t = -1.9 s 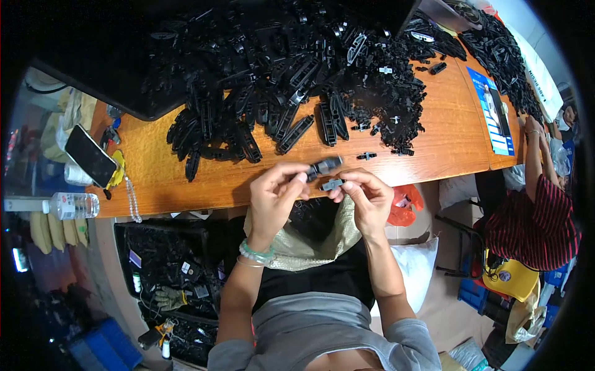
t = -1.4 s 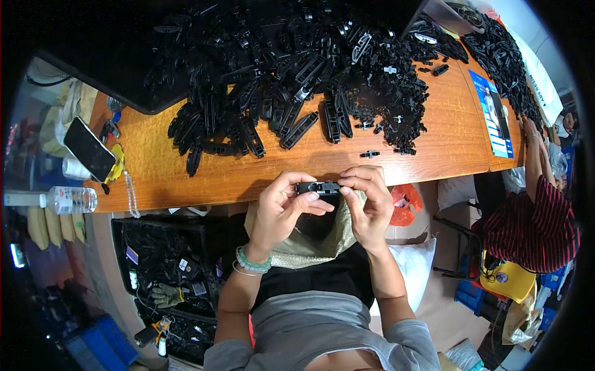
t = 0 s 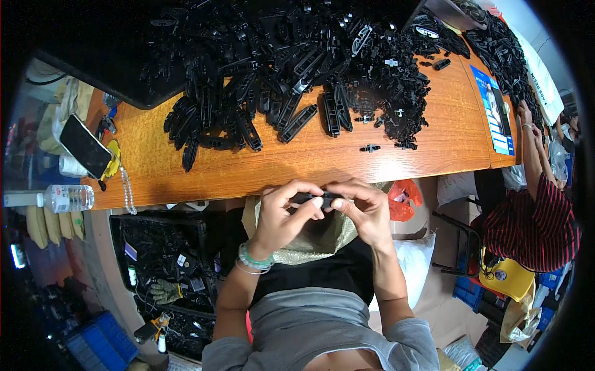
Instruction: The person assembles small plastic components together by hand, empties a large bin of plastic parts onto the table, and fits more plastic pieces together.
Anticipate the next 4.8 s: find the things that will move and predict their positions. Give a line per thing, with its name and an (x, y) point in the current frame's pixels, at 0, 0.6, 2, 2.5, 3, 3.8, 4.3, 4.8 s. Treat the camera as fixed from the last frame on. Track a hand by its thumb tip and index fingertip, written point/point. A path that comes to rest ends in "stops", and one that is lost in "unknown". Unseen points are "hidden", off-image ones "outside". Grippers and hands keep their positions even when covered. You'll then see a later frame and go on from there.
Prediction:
long black plastic housing: (297, 123) (302, 130) (318, 187) hidden hidden hidden hidden hidden
small black plastic clip: (370, 148) (359, 165) (334, 184) hidden hidden hidden hidden hidden
long black plastic housing: (330, 115) (330, 115) (330, 115) (331, 107) (327, 156) (323, 180) (319, 211) hidden
small black plastic clip: hidden hidden hidden hidden (354, 157) (339, 179) (332, 210) hidden
left hand: (317, 202)/(319, 194) (296, 134)/(291, 120) (324, 194)/(322, 182) (328, 137)/(342, 122) (320, 171)/(313, 154) (328, 191)/(322, 179) (320, 217)/(319, 208) (327, 121)/(338, 107)
right hand: (336, 199)/(333, 185) (367, 158)/(363, 147) (335, 193)/(338, 176) (369, 126)/(367, 116) (362, 158)/(358, 146) (340, 188)/(343, 170) (353, 190)/(350, 181) (401, 126)/(399, 113)

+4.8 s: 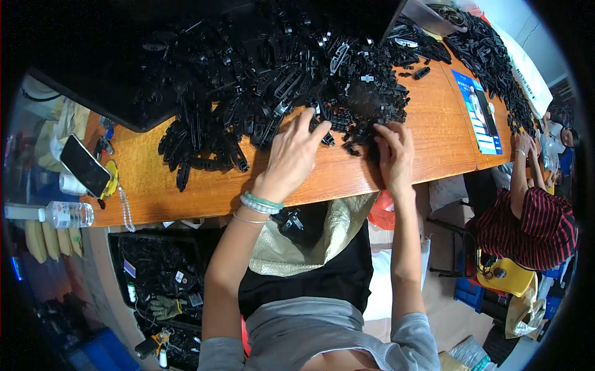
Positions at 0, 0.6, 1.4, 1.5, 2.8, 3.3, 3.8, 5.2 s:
long black plastic housing: (322, 133) (296, 166) (293, 214) (292, 216) hidden hidden hidden hidden
small black plastic clip: hidden (356, 153) (319, 210) (319, 214) hidden hidden hidden hidden
long black plastic housing: (269, 131) (269, 131) (269, 131) (269, 131) (291, 153) (297, 186) (294, 219) hidden
small black plastic clip: hidden hidden hidden hidden (322, 158) (310, 184) (309, 217) hidden
long black plastic housing: (236, 154) (236, 154) (236, 154) (236, 154) (236, 154) (236, 154) (236, 154) (282, 197)
left hand: (309, 139)/(319, 125) (304, 188)/(295, 169) (306, 217)/(306, 209) (304, 220)/(305, 212) (284, 157)/(283, 149) (298, 191)/(295, 178) (289, 214)/(295, 207) (288, 205)/(282, 190)
right hand: (382, 138)/(378, 125) (362, 151)/(366, 145) (317, 220)/(316, 203) (316, 222)/(315, 205) (334, 166)/(333, 159) (324, 187)/(321, 179) (310, 225)/(306, 209) (303, 206)/(300, 187)

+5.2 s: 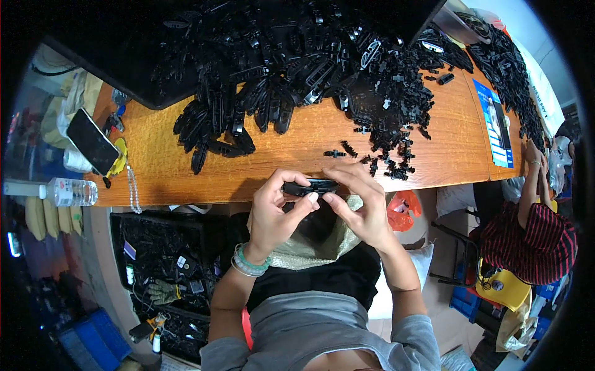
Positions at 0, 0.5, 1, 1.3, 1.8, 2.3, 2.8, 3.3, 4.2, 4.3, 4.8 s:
long black plastic housing: (284, 115) (284, 115) (305, 142) (329, 171) (316, 186) (319, 192) hidden hidden hidden hidden hidden
small black plastic clip: (335, 154) (333, 153) (343, 163) (339, 167) (330, 185) (337, 189) hidden hidden hidden hidden hidden
long black plastic housing: hidden hidden (275, 104) (275, 104) (275, 104) (275, 104) (275, 100) (322, 167) (319, 224) hidden hidden
small black plastic clip: (349, 148) (349, 148) (349, 148) (349, 148) (349, 148) (349, 148) (351, 144) (340, 165) hidden hidden hidden
long black plastic housing: hidden hidden (288, 93) (288, 93) (288, 93) (288, 93) (288, 93) (288, 93) (288, 93) (301, 114) (319, 157)
left hand: (311, 197)/(306, 181) (302, 152)/(297, 146) (300, 155)/(287, 148) (325, 188)/(315, 171) (327, 194)/(323, 177) (321, 193)/(324, 184) (283, 116)/(269, 112) (309, 174)/(307, 160) (309, 171)/(311, 160) (300, 132)/(299, 119) (316, 162)/(312, 148)
right hand: (327, 199)/(326, 179) (337, 174)/(334, 162) (348, 160)/(342, 147) (346, 171)/(344, 160) (341, 184)/(343, 176) (335, 197)/(341, 183) (357, 148)/(359, 142) (349, 172)/(351, 163) (354, 177)/(350, 171) (366, 145)/(362, 139) (372, 150)/(370, 135)

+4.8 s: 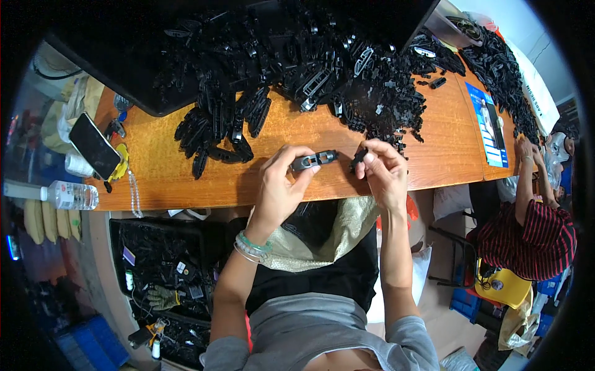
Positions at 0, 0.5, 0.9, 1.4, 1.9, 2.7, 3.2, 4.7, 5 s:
long black plastic housing: (315, 160) (333, 186) (317, 193) (313, 213) hidden hidden hidden hidden hidden
small black plastic clip: (359, 159) (339, 174) (331, 191) (326, 214) hidden hidden hidden hidden hidden
long black plastic housing: hidden hidden hidden hidden (254, 159) (289, 176) (308, 200) hidden hidden
small black plastic clip: hidden hidden hidden hidden (353, 163) (330, 181) (321, 198) hidden hidden
long black plastic housing: hidden hidden hidden hidden hidden (294, 152) (294, 152) (326, 203) (324, 207)
left hand: (312, 167)/(308, 154) (327, 191)/(326, 169) (327, 201)/(326, 183) (310, 215)/(314, 201) (250, 141)/(226, 115) (300, 186)/(285, 171) (317, 207)/(316, 193) (328, 213)/(327, 195) (328, 212)/(327, 200)
right hand: (365, 154)/(363, 140) (348, 180)/(349, 171) (340, 190)/(342, 182) (335, 212)/(334, 200) (359, 168)/(356, 159) (336, 189)/(340, 183) (331, 206)/(328, 195) (344, 205)/(346, 194) (338, 212)/(338, 197)

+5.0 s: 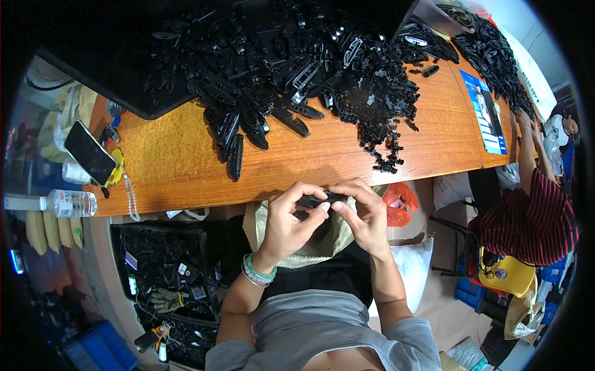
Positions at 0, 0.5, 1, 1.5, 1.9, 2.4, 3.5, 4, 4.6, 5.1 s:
long black plastic housing: (290, 122) (293, 122) (319, 159) (341, 185) (324, 198) (322, 201) hidden hidden hidden hidden
small black plastic clip: hidden (386, 167) (378, 168) (350, 184) (333, 198) (337, 199) hidden hidden hidden hidden
long black plastic housing: (254, 134) (254, 134) (254, 134) (254, 134) (254, 134) (254, 134) (285, 166) (318, 195) (318, 193) (324, 205)
small black plastic clip: hidden hidden hidden hidden hidden hidden (354, 164) (338, 186) (329, 193) (333, 205)
left hand: (323, 206)/(322, 194) (312, 126)/(296, 124) (308, 167)/(306, 159) (329, 202)/(330, 182) (331, 206)/(327, 188) (324, 205)/(324, 196) (285, 172)/(275, 163) (320, 201)/(320, 185) (321, 199)/(320, 185) (311, 195)/(317, 193)
right hand: (333, 205)/(333, 190) (387, 179)/(387, 170) (379, 177)/(383, 172) (353, 194)/(356, 184) (343, 202)/(344, 193) (339, 206)/(342, 190) (356, 167)/(355, 151) (349, 191)/(349, 181) (341, 192)/(340, 186) (334, 208)/(332, 198)

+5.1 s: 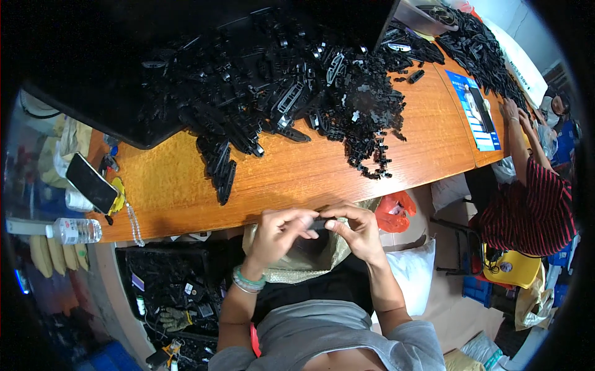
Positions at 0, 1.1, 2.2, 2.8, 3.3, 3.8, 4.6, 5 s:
long black plastic housing: hidden (300, 193) (307, 231) hidden hidden hidden hidden hidden
long black plastic housing: hidden (257, 149) (257, 149) (283, 179) (325, 201) (315, 214) hidden hidden
small black plastic clip: hidden hidden hidden (347, 178) (335, 196) (327, 212) hidden hidden
long black plastic housing: hidden hidden hidden (261, 147) (261, 147) (261, 147) (261, 147) (269, 164)
left hand: (302, 215)/(308, 212) (297, 191)/(297, 181) (291, 206)/(295, 202) (282, 185)/(280, 171) (321, 213)/(320, 196) (321, 218)/(315, 205) (271, 169)/(269, 154) (267, 168)/(268, 156)
right hand: (326, 225)/(323, 216) (374, 184)/(375, 175) (339, 218)/(335, 212) (348, 182)/(348, 172) (344, 201)/(344, 188) (336, 211)/(334, 203) (359, 184)/(359, 177) (351, 166)/(357, 161)

